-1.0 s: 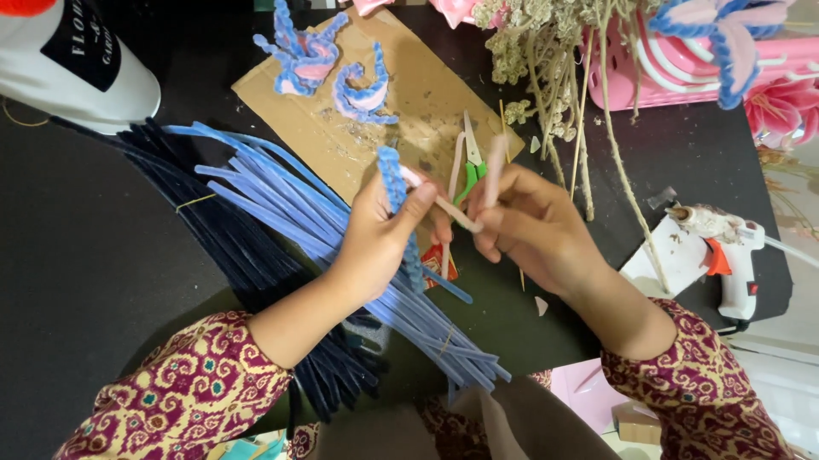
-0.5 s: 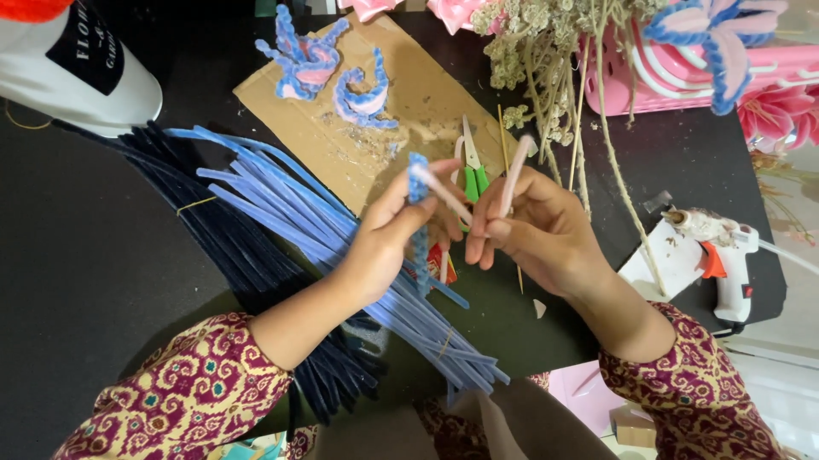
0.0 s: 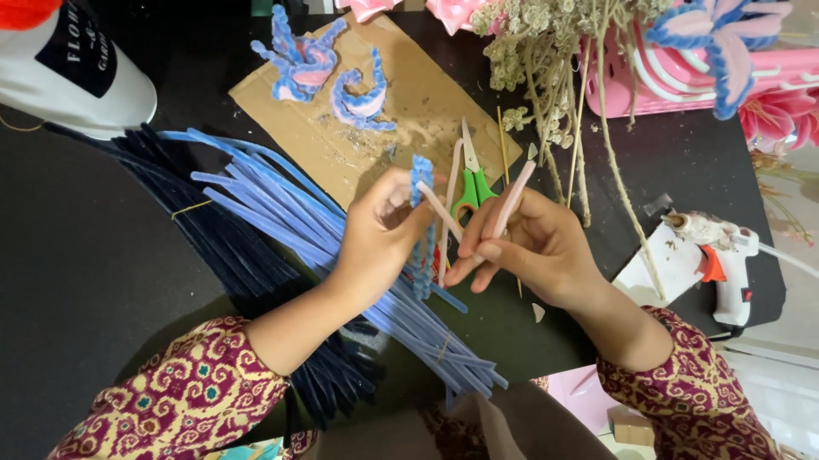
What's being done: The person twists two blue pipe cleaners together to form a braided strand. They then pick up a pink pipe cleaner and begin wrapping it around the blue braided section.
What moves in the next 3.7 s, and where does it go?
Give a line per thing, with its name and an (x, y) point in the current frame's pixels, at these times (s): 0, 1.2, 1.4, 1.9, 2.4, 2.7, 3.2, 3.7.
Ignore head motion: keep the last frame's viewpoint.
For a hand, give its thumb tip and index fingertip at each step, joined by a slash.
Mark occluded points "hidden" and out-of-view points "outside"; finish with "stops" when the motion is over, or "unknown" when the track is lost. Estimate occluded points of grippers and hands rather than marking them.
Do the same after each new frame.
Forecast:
blue braided pipe cleaner strand: (421, 230) (464, 268) (462, 276) (496, 245) (464, 249) (462, 251) (478, 232) (477, 224)
pale pink pipe cleaner: (466, 236) (515, 213) (508, 220) (515, 207) (510, 207) (509, 211) (523, 201) (530, 194)
left hand: (435, 203)/(441, 173) (482, 271)/(468, 267) (482, 245)/(477, 241) (484, 247)/(470, 259) (458, 221)/(467, 209) (461, 219)/(472, 212) (467, 227)/(473, 228) (466, 225)/(476, 219)
right hand: (479, 249)/(478, 240) (509, 223)/(514, 213) (487, 234)/(495, 220) (487, 223)/(495, 209) (482, 217)/(491, 206) (477, 227)/(483, 215) (499, 212)/(499, 206) (500, 206)/(503, 200)

